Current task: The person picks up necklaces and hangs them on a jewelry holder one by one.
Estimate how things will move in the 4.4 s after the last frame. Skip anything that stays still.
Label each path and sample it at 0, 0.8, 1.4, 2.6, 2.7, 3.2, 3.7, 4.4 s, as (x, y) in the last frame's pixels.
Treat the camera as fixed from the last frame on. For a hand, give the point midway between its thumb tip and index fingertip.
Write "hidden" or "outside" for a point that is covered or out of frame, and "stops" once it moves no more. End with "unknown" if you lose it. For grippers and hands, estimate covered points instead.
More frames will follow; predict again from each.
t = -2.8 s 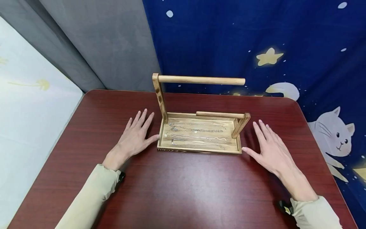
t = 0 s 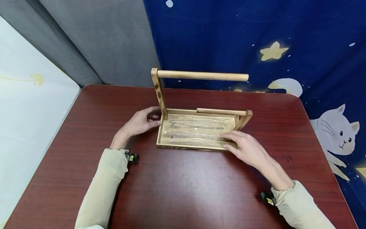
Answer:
right hand: (219, 142) (213, 141) (210, 141) (204, 141) stops

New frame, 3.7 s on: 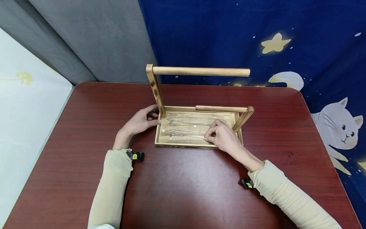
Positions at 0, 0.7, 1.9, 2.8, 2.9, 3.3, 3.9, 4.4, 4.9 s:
thin silver necklace with ring pendant: (196, 137) (196, 137) (196, 136) (201, 137) (201, 137) (205, 135) (209, 135) (215, 133) (223, 132)
right hand: (201, 139) (202, 139) (202, 136) (203, 133) (204, 133) (205, 132) (210, 129) (216, 126) (225, 125)

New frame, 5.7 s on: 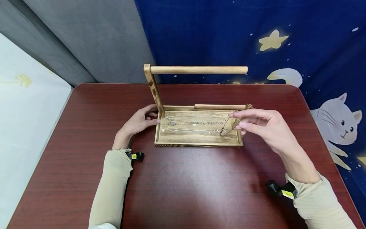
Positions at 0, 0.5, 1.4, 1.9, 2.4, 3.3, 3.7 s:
thin silver necklace with ring pendant: (229, 125) (238, 121) (253, 116) (259, 110) (261, 99) (250, 84) (247, 81)
right hand: (234, 121) (244, 117) (260, 108) (266, 101) (267, 92) (258, 72) (253, 68)

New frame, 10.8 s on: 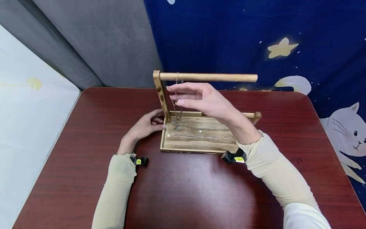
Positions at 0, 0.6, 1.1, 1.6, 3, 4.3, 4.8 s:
right hand: (170, 95) (171, 98) (176, 98) (183, 97) (203, 103) (213, 115) (212, 122)

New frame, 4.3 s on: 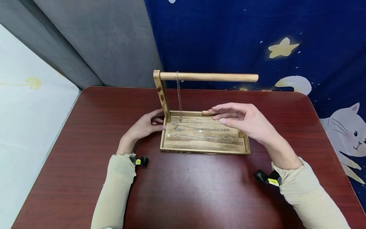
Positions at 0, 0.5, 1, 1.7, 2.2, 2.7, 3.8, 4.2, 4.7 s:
right hand: (213, 115) (213, 122) (213, 127) (212, 132) (211, 132) (212, 133) (211, 135) stops

